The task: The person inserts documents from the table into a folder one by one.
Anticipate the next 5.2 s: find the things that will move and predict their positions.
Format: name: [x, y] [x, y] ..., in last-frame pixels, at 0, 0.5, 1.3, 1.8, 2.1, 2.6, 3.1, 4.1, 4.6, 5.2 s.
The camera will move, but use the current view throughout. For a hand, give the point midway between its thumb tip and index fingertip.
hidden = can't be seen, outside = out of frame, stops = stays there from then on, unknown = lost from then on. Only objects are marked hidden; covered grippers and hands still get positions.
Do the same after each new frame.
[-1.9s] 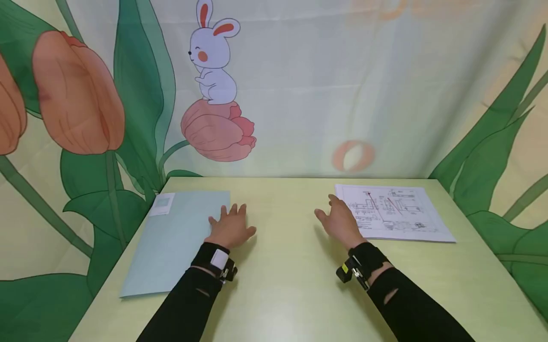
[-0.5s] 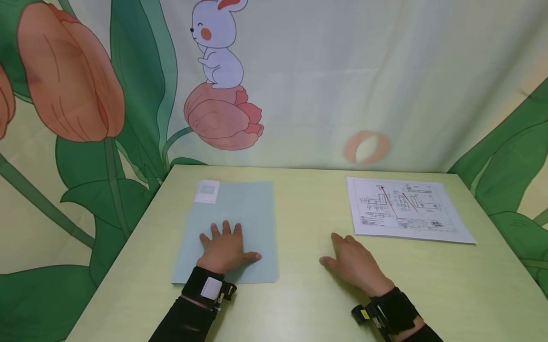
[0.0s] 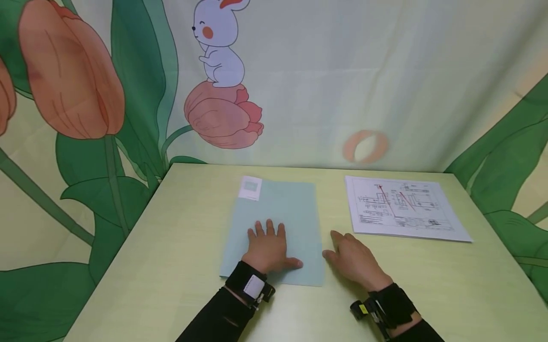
light blue folder: [274, 230] [297, 232] [303, 231] [304, 229] [305, 226] [299, 221] [263, 222] [264, 224] [265, 230] [267, 234]
left hand: [289, 241] [306, 262] [299, 240] [283, 255] [280, 254] [296, 229] [205, 210] [204, 230] [251, 231] [265, 228]
right hand: [327, 239] [332, 236] [347, 234] [345, 234] [349, 217] [326, 218] [315, 239] [315, 248] [315, 251] [317, 252]

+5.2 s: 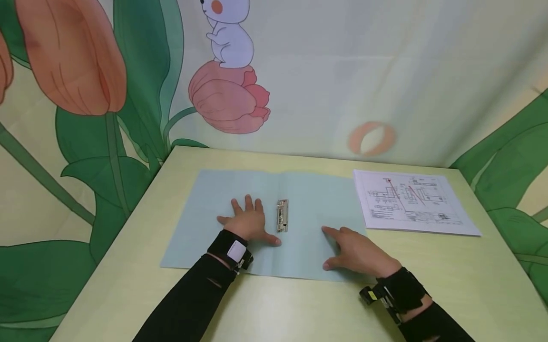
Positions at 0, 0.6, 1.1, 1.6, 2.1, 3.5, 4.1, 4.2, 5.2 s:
right hand: [320, 243] [284, 217] [283, 218] [283, 218] [284, 216] [290, 199] [316, 230] [316, 231] [363, 216]

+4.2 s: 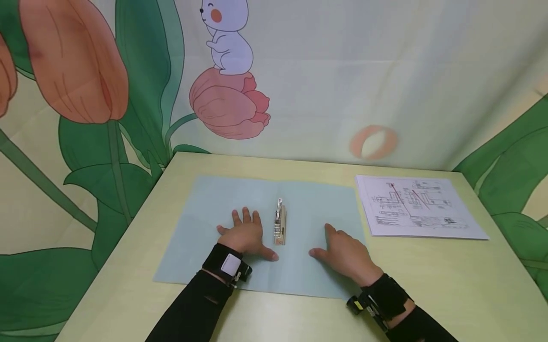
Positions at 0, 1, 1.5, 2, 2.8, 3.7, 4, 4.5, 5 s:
technical drawing sheet with red lines: [416, 206] [416, 206] [416, 204] [413, 208] [411, 209] [428, 183] [380, 178] [325, 209] [329, 225]
right hand: [318, 236] [365, 220] [367, 232] [408, 230] [413, 235] [432, 217] [393, 208] [353, 226] [359, 234]

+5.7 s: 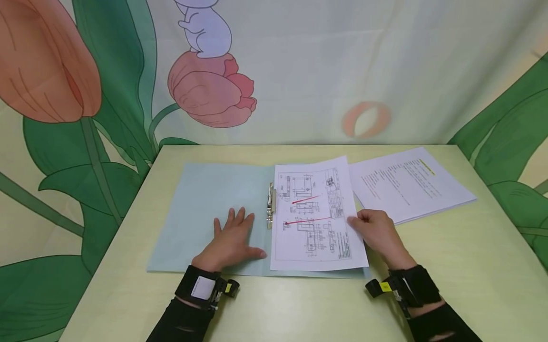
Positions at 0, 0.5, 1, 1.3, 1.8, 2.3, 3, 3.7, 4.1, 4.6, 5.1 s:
technical drawing sheet with red lines: [315, 216] [315, 217] [315, 219] [313, 218] [304, 217] stops
text sheet with highlighted title: [409, 183] [409, 183] [409, 183] [409, 183] [406, 182] [398, 187] [397, 191] [411, 197] [409, 196] [391, 167] [314, 199]
left hand: [259, 231] [271, 233] [285, 257] unknown
right hand: [347, 220] [345, 220] [348, 219] [346, 219] [368, 211] [382, 226] [414, 218] [442, 224] [447, 216] [418, 199] [351, 220]

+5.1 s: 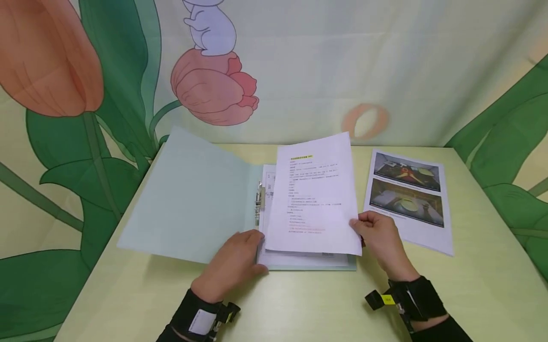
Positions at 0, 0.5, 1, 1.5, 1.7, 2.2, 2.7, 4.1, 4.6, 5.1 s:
text sheet with highlighted title: [313, 197] [305, 211] stops
left hand: [264, 252] [263, 251] [263, 250] [260, 249] [260, 249] [257, 230] [255, 206] [257, 211] stops
right hand: [349, 218] [342, 229] [337, 228] [336, 229] [336, 229] [335, 228] [336, 229] [340, 227] [342, 227] [356, 221]

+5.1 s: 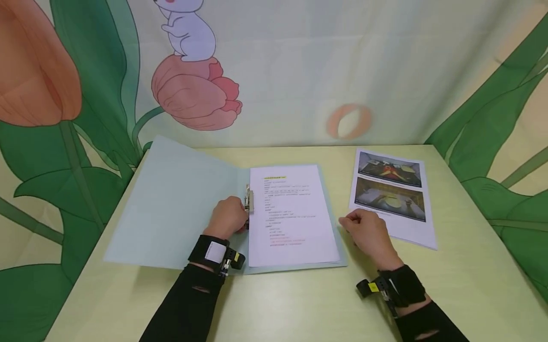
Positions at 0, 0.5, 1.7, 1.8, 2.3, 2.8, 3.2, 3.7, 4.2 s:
sheet with two color photos: [391, 193] [390, 192] [393, 190] [393, 188] [395, 174] [330, 177] [304, 204] [303, 209] [294, 212]
right hand: [341, 220] [409, 215] [423, 207] [425, 205] [423, 196] [359, 205] [335, 218] [334, 223] [327, 222]

